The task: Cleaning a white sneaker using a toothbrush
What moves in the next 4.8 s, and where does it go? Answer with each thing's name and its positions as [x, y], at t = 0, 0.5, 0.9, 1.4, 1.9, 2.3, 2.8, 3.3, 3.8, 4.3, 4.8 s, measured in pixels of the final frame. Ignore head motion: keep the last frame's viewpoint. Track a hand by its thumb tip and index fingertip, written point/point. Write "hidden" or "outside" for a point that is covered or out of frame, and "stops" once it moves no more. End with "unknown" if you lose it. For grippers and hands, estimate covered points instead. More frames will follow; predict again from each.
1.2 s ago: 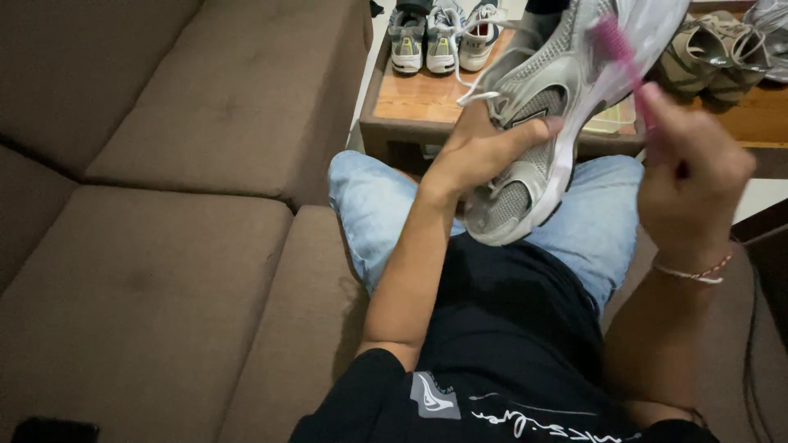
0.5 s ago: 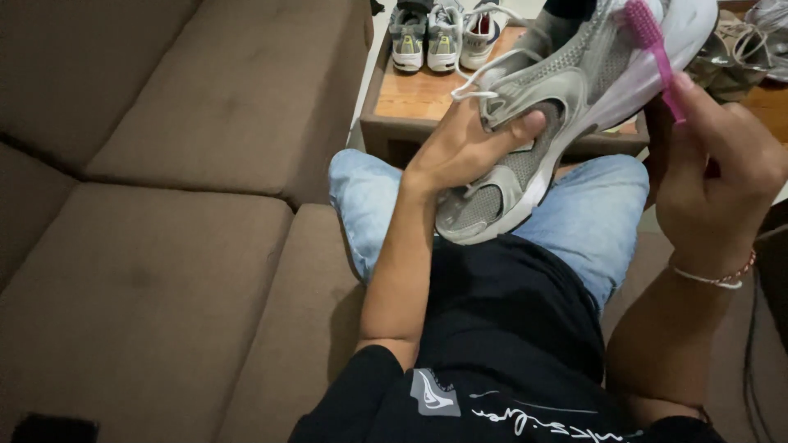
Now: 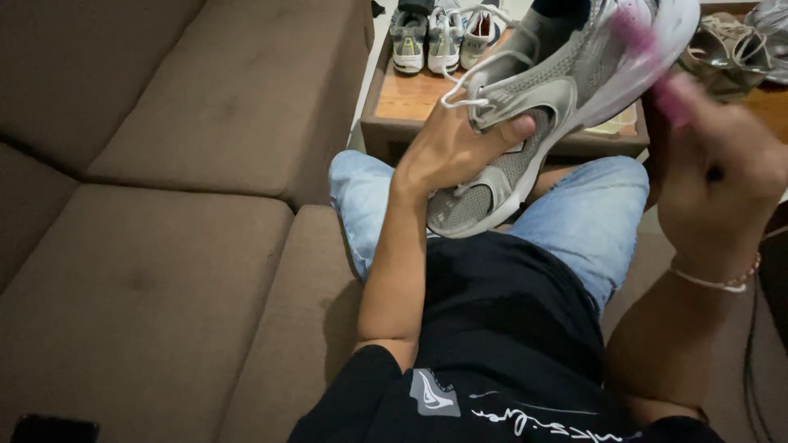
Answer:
white and grey sneaker: [557, 101] [553, 103] [558, 107] [541, 102] [553, 99] [546, 90] [534, 84] [538, 83] [540, 78] [515, 74] [523, 76]
pink toothbrush: [655, 71] [620, 117] [710, 68] [622, 121] [576, 149] [610, 135] [562, 168] [580, 157] [581, 146] [561, 163] [560, 161]
left hand: [534, 117]/[532, 64] [526, 122]/[522, 103] [530, 123]/[525, 94] [515, 112]/[513, 84] [523, 114]/[530, 109] [514, 92]/[531, 75] [495, 72]/[511, 80] [499, 71]/[521, 50] [493, 65]/[516, 47] [472, 61]/[493, 40] [481, 66]/[500, 61]
right hand: [679, 115]/[665, 85] [659, 144]/[644, 120] [714, 131]/[712, 98] [650, 151]/[639, 131] [619, 162]/[609, 145] [627, 162]/[613, 148] [601, 185]/[585, 169] [612, 174]/[602, 155] [604, 181]/[592, 157] [593, 198]/[575, 176] [592, 194]/[574, 173]

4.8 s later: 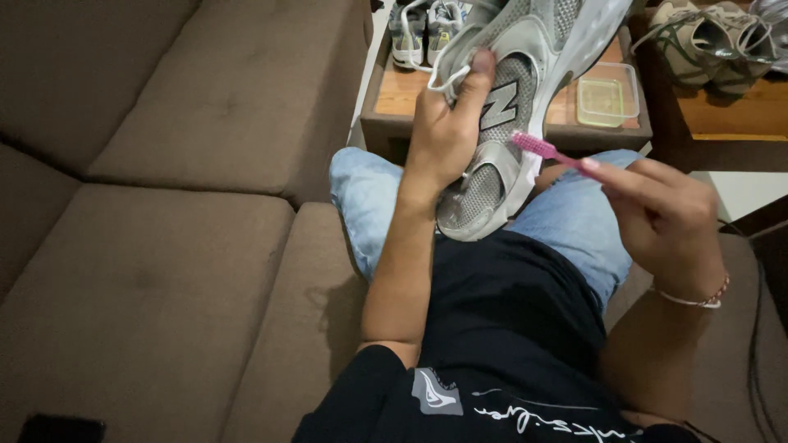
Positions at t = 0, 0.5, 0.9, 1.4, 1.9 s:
white and grey sneaker: [527, 71] [541, 79] [556, 82] [599, 141] [583, 119]
pink toothbrush: [564, 159] [585, 131] [640, 84] [747, 12] [749, 18]
left hand: [483, 62]/[503, 56] [497, 67]/[487, 110] [515, 75]/[517, 103] [546, 150]/[550, 139] [498, 115]/[513, 96]
right hand: [597, 192]/[579, 171] [620, 154]/[605, 136] [666, 131]/[649, 108] [746, 133]/[738, 16] [677, 90]/[715, 36]

